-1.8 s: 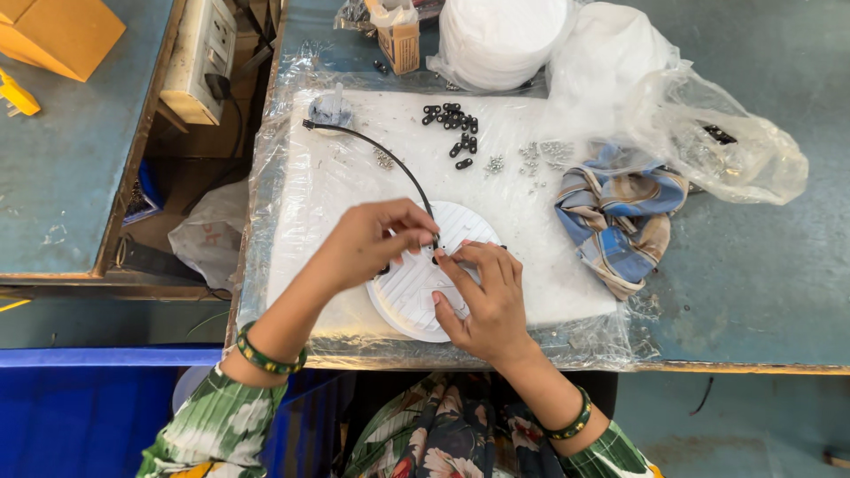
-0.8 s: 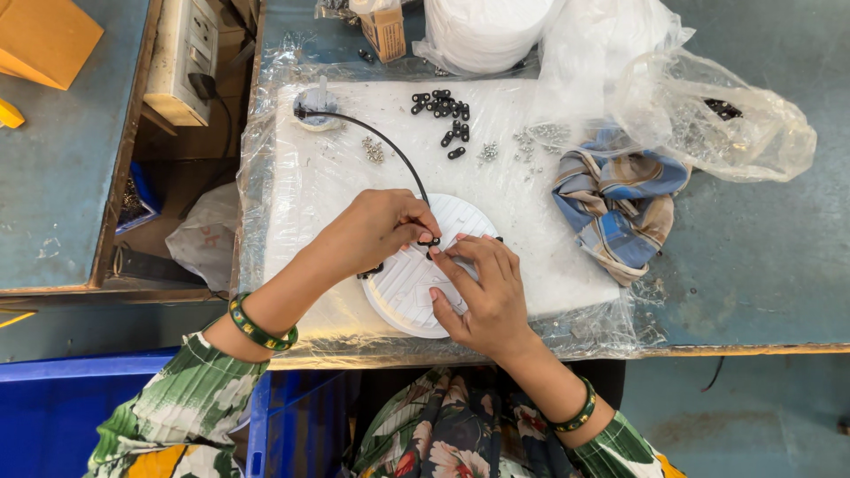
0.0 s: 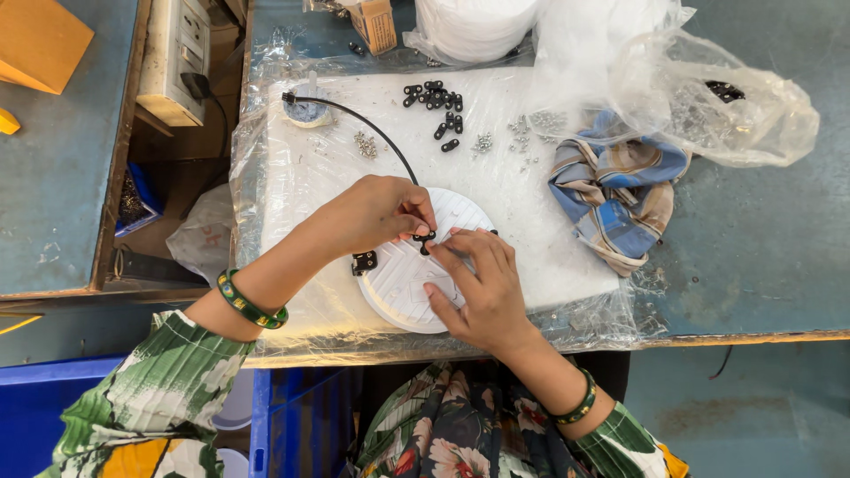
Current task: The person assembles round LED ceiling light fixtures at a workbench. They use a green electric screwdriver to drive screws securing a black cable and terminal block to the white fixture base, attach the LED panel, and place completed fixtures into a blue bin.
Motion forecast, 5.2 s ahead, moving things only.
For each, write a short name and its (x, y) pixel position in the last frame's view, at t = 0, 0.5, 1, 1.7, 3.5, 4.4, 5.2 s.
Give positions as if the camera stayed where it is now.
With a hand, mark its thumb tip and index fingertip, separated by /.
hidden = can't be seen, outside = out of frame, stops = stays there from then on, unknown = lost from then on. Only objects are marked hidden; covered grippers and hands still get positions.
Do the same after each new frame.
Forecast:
green electric screwdriver: hidden hidden hidden hidden hidden (585, 73) (566, 76)
small black cable clamp: (424, 236) (425, 238) (417, 238) (416, 235) (442, 227) stops
left hand: (426, 228)/(428, 228) (412, 244)/(421, 234) (409, 242)/(410, 232) (405, 236)/(409, 227) (438, 240)/(438, 226) (441, 238)/(441, 227) (443, 241)/(442, 232)
right hand: (430, 285)/(433, 246) (449, 252)/(439, 237) (478, 270)/(476, 246) (473, 276)/(475, 246) unknown

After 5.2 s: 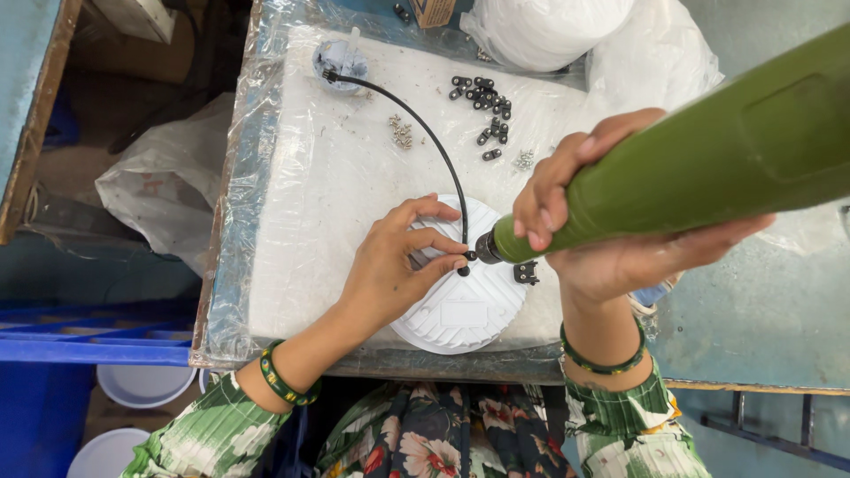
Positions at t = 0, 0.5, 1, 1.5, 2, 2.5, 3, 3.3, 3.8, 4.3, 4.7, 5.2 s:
green electric screwdriver: (691, 162) (700, 184) (680, 182) (674, 166) (699, 142) (692, 145) (644, 194) (660, 195) (738, 173) (720, 170) (705, 150) (651, 249)
left hand: (460, 264)/(460, 253) (461, 276)/(464, 247) (462, 291)/(468, 245) (405, 188)/(434, 159) (388, 145)/(414, 98) (436, 249)/(442, 166) (471, 304)/(459, 225) (470, 299)/(463, 227) (467, 301)/(477, 249) (470, 301)/(478, 248) (467, 303)/(471, 244) (469, 312)/(459, 239)
right hand: (802, 231)/(600, 173) (837, 245)/(622, 173) (825, 240)/(619, 172) (588, 186)/(604, 154) (565, 181)/(583, 151) (563, 188)/(581, 156) (533, 189)/(571, 163) (509, 206)/(546, 177) (598, 187)/(633, 168) (590, 173)/(625, 156) (568, 164)/(609, 148) (554, 217)/(598, 195)

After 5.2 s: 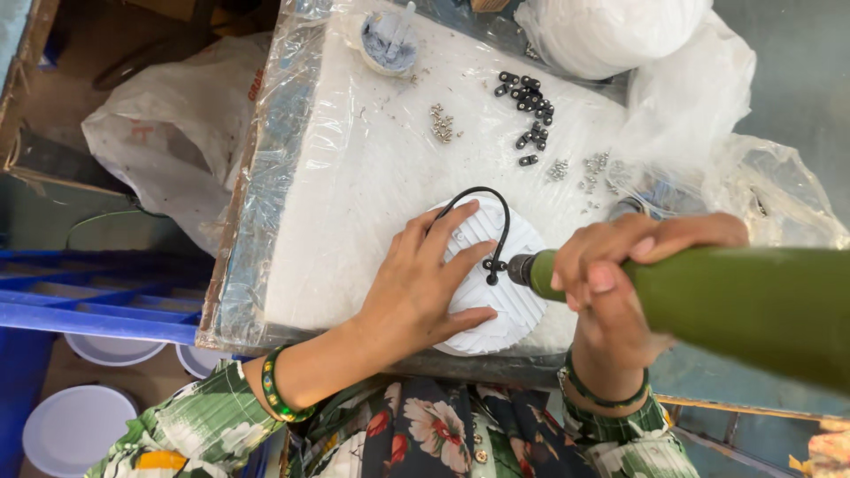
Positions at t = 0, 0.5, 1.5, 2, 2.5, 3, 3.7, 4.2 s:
white round LED fixture with black cable: (474, 276) (471, 279) (450, 314) (484, 292) (472, 267) (482, 285) (479, 293) (517, 310)
green electric screwdriver: (704, 299) outside hidden hidden hidden hidden hidden hidden
small black cable clamp: (494, 264) (494, 264) (454, 296) hidden hidden hidden hidden hidden
left hand: (484, 315)/(488, 244) (471, 297)/(472, 233) (397, 378)/(422, 324) (453, 269)/(434, 214) (501, 192)/(463, 166) (466, 233)/(462, 180) (454, 232)/(460, 205) (499, 305)/(525, 266)
right hand: (604, 248)/(658, 236) (786, 221)/outside (467, 382)/(532, 306) (534, 348)/(545, 295) (521, 331)/(502, 321) (550, 315)/(557, 293) (524, 310)/(535, 284) (579, 304)/(561, 283)

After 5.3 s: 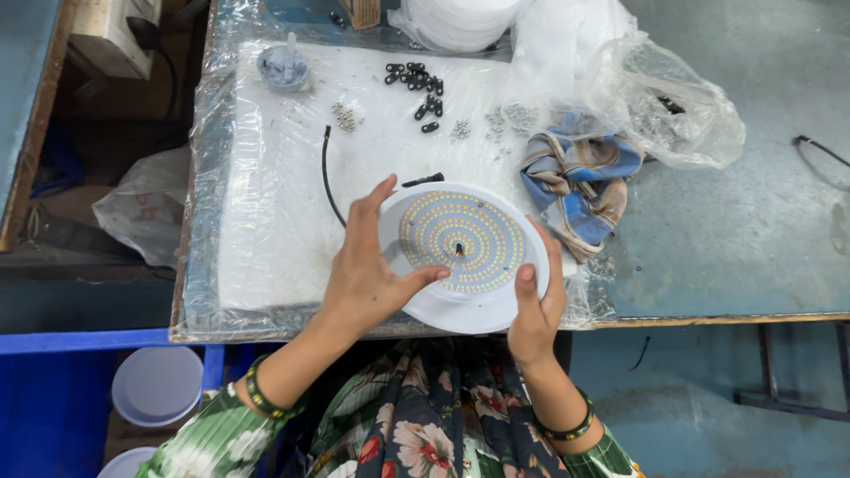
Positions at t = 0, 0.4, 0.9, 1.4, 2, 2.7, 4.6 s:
white round LED fixture with black cable: (461, 256) (445, 270) (441, 273) (437, 276) (386, 309) (354, 335) (422, 233)
left hand: (447, 279)/(387, 180) (447, 271)/(379, 182) (443, 263)/(373, 203) (445, 263)/(373, 202) (390, 252)/(365, 220) (345, 261)/(341, 233) (446, 242)/(443, 204)
right hand: (527, 266)/(528, 228) (494, 313)/(519, 254) (489, 323)/(514, 259) (484, 328)/(511, 262) (393, 375)/(438, 313) (347, 412)/(369, 378) outside

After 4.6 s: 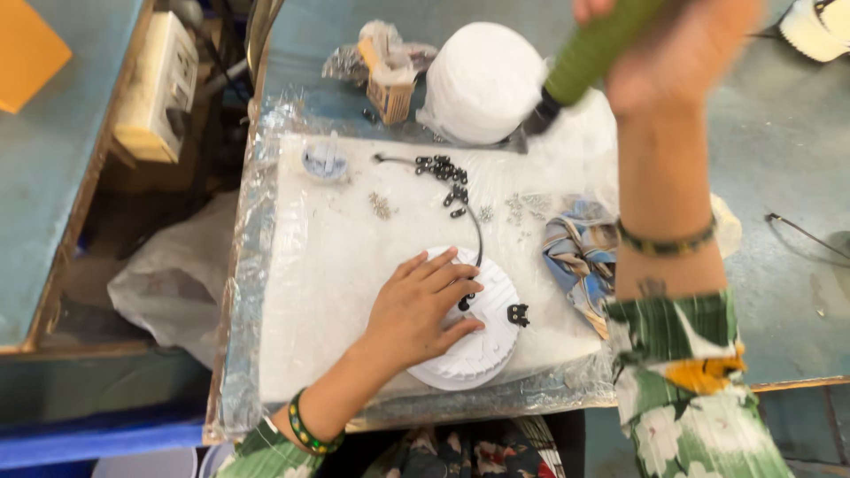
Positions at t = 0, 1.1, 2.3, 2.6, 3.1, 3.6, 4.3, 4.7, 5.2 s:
green electric screwdriver: (598, 46) (640, 199) (634, 209) (630, 215) (615, 213) (620, 225) (613, 220) (599, 225) (599, 219)
right hand: outside (772, 243)/(592, 203) (771, 251)/(593, 208) (777, 251)/(601, 205) (739, 259)/(591, 203) (729, 273)/(597, 200) (745, 274)/(592, 197) (660, 262)/(584, 198) (550, 210)/(579, 190)

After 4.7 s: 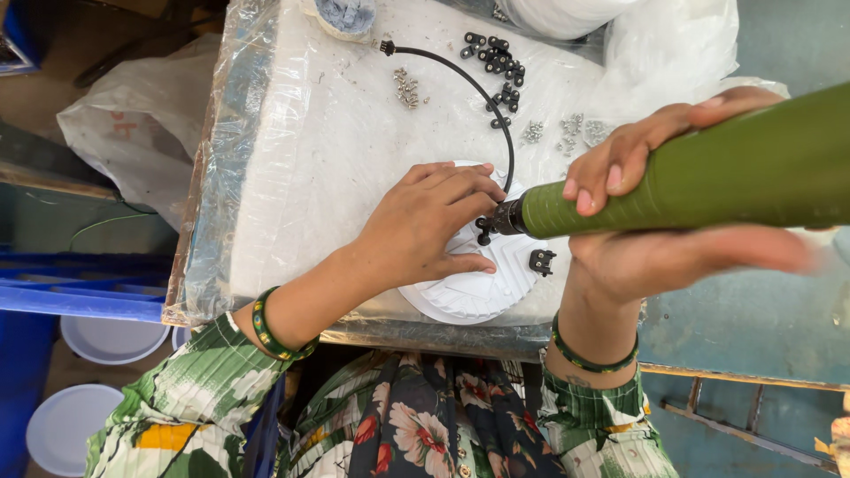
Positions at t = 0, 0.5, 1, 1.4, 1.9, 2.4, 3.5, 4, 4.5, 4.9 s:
green electric screwdriver: (697, 177) (698, 169) (703, 182) (695, 183) (714, 152) (739, 173) (775, 142) (763, 76) hidden hidden
small black cable clamp: (486, 224) (486, 224) (486, 224) (486, 224) (486, 224) (486, 225) (478, 199) (369, 193) hidden hidden
left hand: (488, 271)/(492, 212) (488, 272)/(492, 209) (489, 272)/(489, 214) (488, 273)/(494, 207) (487, 255)/(481, 213) (476, 227)/(483, 216) (461, 210)/(464, 190) (373, 200)/(366, 171) (455, 238)/(458, 218) (457, 237)/(457, 222)
right hand: (773, 248)/(686, 135) (637, 141)/(683, 122) (663, 157)/(699, 141) (637, 147)/(687, 130) (638, 126)/(689, 99) (667, 147)/(714, 123) (727, 98)/(730, 104) (733, 145)/(689, 75) (476, 202)/(481, 190) (468, 222)/(480, 217)

